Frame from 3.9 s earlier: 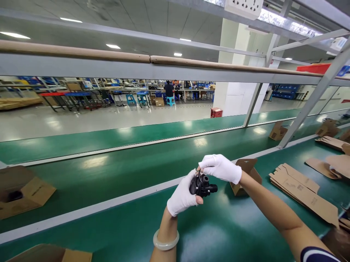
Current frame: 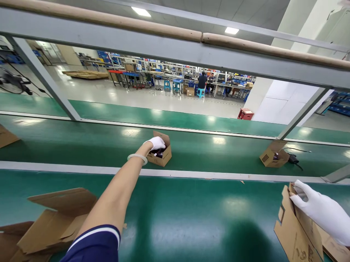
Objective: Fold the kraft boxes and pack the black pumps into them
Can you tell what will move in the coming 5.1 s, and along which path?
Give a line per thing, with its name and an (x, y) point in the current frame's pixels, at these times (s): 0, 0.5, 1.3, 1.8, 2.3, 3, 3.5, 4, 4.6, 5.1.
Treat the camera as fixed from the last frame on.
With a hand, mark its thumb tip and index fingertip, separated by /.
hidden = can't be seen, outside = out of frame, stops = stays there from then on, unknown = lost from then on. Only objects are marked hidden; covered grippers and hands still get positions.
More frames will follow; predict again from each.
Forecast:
black pump with cable: (159, 153) (153, 153) (119, 153) (119, 153) (119, 153) (119, 153) (119, 153) hidden hidden hidden
kraft box: (161, 151) (149, 151) (80, 152) (80, 152) (80, 152) (80, 152) (80, 152) (80, 152) hidden hidden
kraft box: (297, 229) (274, 221) (228, 205) (220, 214) (226, 210) (231, 221) (220, 214) (237, 198) (282, 210) (290, 214)
black pump with cable: (293, 159) (293, 159) (293, 159) (293, 159) (293, 159) (293, 159) (293, 159) (293, 159) (231, 150) (242, 149)
left hand: (166, 149)/(164, 149) (159, 151)/(154, 151) (218, 194)/(209, 164) (219, 203)/(211, 167) (220, 217)/(218, 193) (225, 238)/(224, 212) (217, 202)/(212, 185) (211, 176)/(213, 177) (227, 153)/(222, 152) (220, 154)/(224, 156)
right hand: (293, 194)/(293, 186) (271, 187)/(268, 176) (252, 170)/(246, 162) (227, 200)/(230, 196) (253, 180)/(246, 168) (235, 212)/(224, 192) (237, 198)/(234, 184) (261, 216)/(251, 213) (299, 208)/(294, 195) (232, 192)/(232, 176)

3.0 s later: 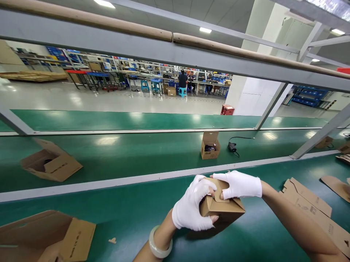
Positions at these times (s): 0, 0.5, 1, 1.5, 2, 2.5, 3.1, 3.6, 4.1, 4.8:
kraft box: (220, 205) (210, 200) (223, 185) (260, 187) (267, 189) stops
black pump with cable: (232, 147) (232, 147) (232, 147) (216, 143) (222, 140) (238, 136) (195, 146) (209, 149) (196, 154) (217, 168)
left hand: (216, 220)/(213, 197) (206, 191)/(201, 177) (200, 170)/(202, 171) (213, 147)/(209, 147) (207, 149)/(210, 150) (200, 165)/(196, 152) (177, 150)/(183, 147) (198, 167)/(195, 153) (188, 160)/(189, 152) (207, 171)/(207, 162)
right hand: (223, 196)/(213, 182) (223, 184)/(220, 172) (244, 194)/(236, 194) (272, 182)/(268, 172) (220, 181)/(218, 166) (224, 170)/(217, 167) (204, 175)/(196, 173) (216, 171)/(211, 175) (212, 167)/(205, 166) (214, 161)/(210, 162)

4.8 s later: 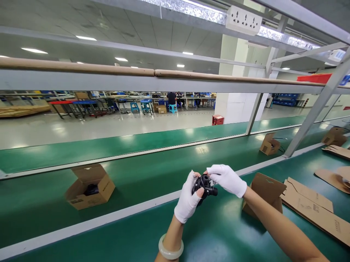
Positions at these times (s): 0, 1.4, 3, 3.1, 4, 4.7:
kraft box: (265, 195) (265, 195) (279, 190) (275, 177) (83, 200) (83, 200)
black pump with cable: (203, 186) (212, 190) (285, 190) (281, 178) (75, 202) (75, 202)
kraft box: (314, 210) (314, 210) (314, 210) (314, 210) (301, 202) (238, 203)
left hand: (203, 187)/(202, 177) (214, 197)/(208, 182) (245, 197)/(247, 198) unknown
right hand: (209, 174)/(205, 177) (209, 176)/(205, 181) (256, 201)/(253, 199) (262, 188)/(258, 187) (286, 180)/(290, 179) (237, 163)/(231, 165)

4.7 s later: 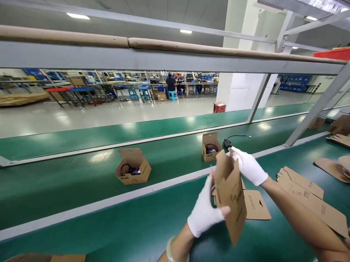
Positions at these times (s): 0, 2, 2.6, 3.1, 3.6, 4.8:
kraft box: (230, 195) (211, 196) (208, 214) (205, 220) (196, 191) (198, 227)
black pump with cable: (227, 143) (227, 143) (227, 143) (227, 143) (227, 143) (114, 177)
left hand: (230, 210)/(215, 170) (205, 207)/(202, 191) (207, 217)/(204, 197) (206, 209)/(203, 187) unknown
right hand: (233, 154)/(227, 156) (225, 166)/(216, 166) (216, 191)/(203, 179) (215, 189)/(208, 177) (218, 193)/(211, 194) (164, 212)/(149, 199)

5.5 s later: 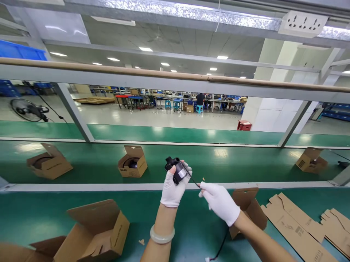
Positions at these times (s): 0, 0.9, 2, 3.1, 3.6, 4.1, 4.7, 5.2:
kraft box: (249, 211) (249, 211) (249, 211) (211, 181) (185, 163) stops
black pump with cable: (177, 170) (201, 183) (262, 209) (211, 187) (186, 168) (183, 163) stops
kraft box: (293, 226) (293, 226) (293, 226) (293, 226) (293, 228) (256, 207) (243, 208) (245, 227)
left hand: (176, 167)/(182, 162) (193, 193)/(201, 175) (231, 212)/(231, 188) (197, 179)/(196, 178) (190, 173)/(181, 164) (248, 210)/(236, 184) (234, 196)/(231, 185) (243, 221)/(239, 191)
right hand: (204, 191)/(197, 189) (211, 175)/(205, 174) (244, 202)/(238, 196) (278, 194)/(279, 193) (276, 193)/(281, 196) (259, 176)/(253, 180) (248, 194)/(248, 177) (246, 217)/(241, 211)

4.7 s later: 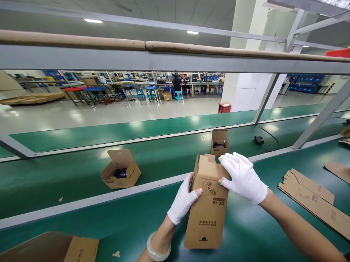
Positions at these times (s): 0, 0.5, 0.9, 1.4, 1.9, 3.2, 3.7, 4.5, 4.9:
kraft box: (208, 202) (213, 218) (218, 206) (220, 214) (219, 215) (275, 187) stops
black pump with cable: (259, 140) (259, 140) (259, 140) (259, 140) (259, 140) (219, 147) (211, 153) (201, 174) (175, 160)
left hand: (202, 188)/(203, 175) (213, 211)/(211, 179) (214, 218)/(208, 197) (215, 226)/(210, 207) (214, 226)/(211, 204) (221, 148)/(217, 148) (210, 156)/(211, 154) (203, 187)/(209, 167) (178, 158)/(184, 157)
right hand: (219, 181)/(218, 163) (216, 204)/(213, 199) (231, 173)/(219, 166) (229, 198)/(212, 180) (218, 198)/(211, 184) (255, 204)/(245, 199) (220, 184)/(222, 167) (214, 163)/(208, 163) (213, 218)/(204, 214)

